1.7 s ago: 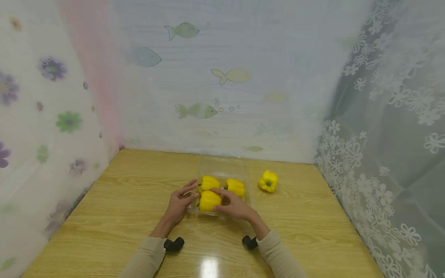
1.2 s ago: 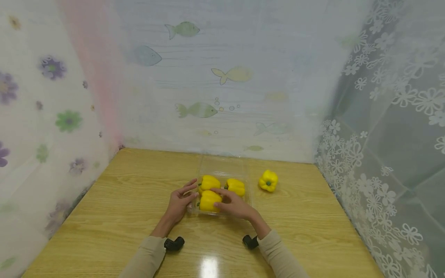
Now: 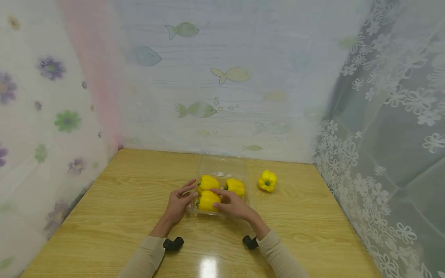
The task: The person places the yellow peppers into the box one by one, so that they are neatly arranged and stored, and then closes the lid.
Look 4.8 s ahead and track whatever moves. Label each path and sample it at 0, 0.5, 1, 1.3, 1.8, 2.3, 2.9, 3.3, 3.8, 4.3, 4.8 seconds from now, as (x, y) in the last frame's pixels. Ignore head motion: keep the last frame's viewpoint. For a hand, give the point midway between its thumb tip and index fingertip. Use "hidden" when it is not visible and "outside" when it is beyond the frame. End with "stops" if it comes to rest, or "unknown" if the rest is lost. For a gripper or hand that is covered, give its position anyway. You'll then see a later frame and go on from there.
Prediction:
yellow bell pepper: (267, 181) (267, 181) (267, 181) (267, 181) (267, 181) (267, 181) (265, 183) (264, 191) (266, 192) (264, 193) (266, 189)
right hand: (209, 197) (210, 195) (215, 192) (220, 190) (242, 172) (266, 166) (267, 175) (267, 182) (264, 190) (261, 190) (264, 185)

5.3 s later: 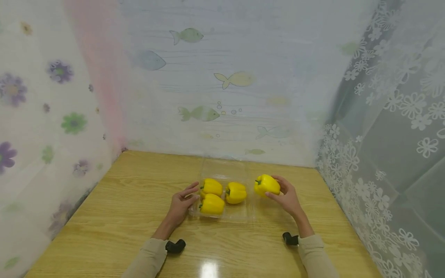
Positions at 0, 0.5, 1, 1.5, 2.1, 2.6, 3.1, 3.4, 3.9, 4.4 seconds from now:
yellow bell pepper: (267, 186) (261, 188) (256, 191) (254, 192) (252, 194) (249, 194) (241, 199) (239, 201) stops
right hand: (267, 184) (261, 186) (255, 190) (253, 190) (252, 190) (249, 191) (240, 195) (238, 196) stops

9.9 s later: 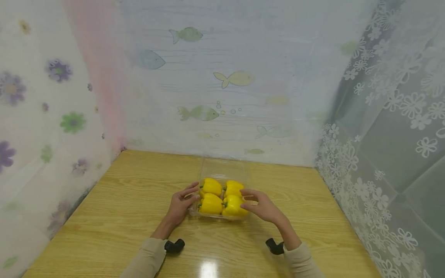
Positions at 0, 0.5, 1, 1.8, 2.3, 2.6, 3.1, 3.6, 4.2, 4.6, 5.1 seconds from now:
right hand: (238, 198) (241, 195) (247, 187) (252, 183) (249, 179) (249, 176) (247, 174) (246, 172) (247, 169) (248, 165) (249, 164)

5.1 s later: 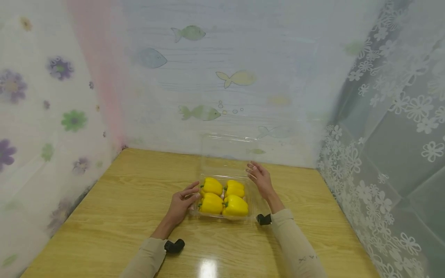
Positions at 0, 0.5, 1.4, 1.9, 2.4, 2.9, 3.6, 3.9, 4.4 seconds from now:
left hand: (197, 192) (198, 192) (197, 192) (197, 192) (196, 191) (192, 188) (190, 187) (189, 187) (191, 192)
right hand: (250, 164) (251, 164) (252, 164) (251, 167) (252, 173) (252, 180) (252, 192) (251, 197) (252, 200)

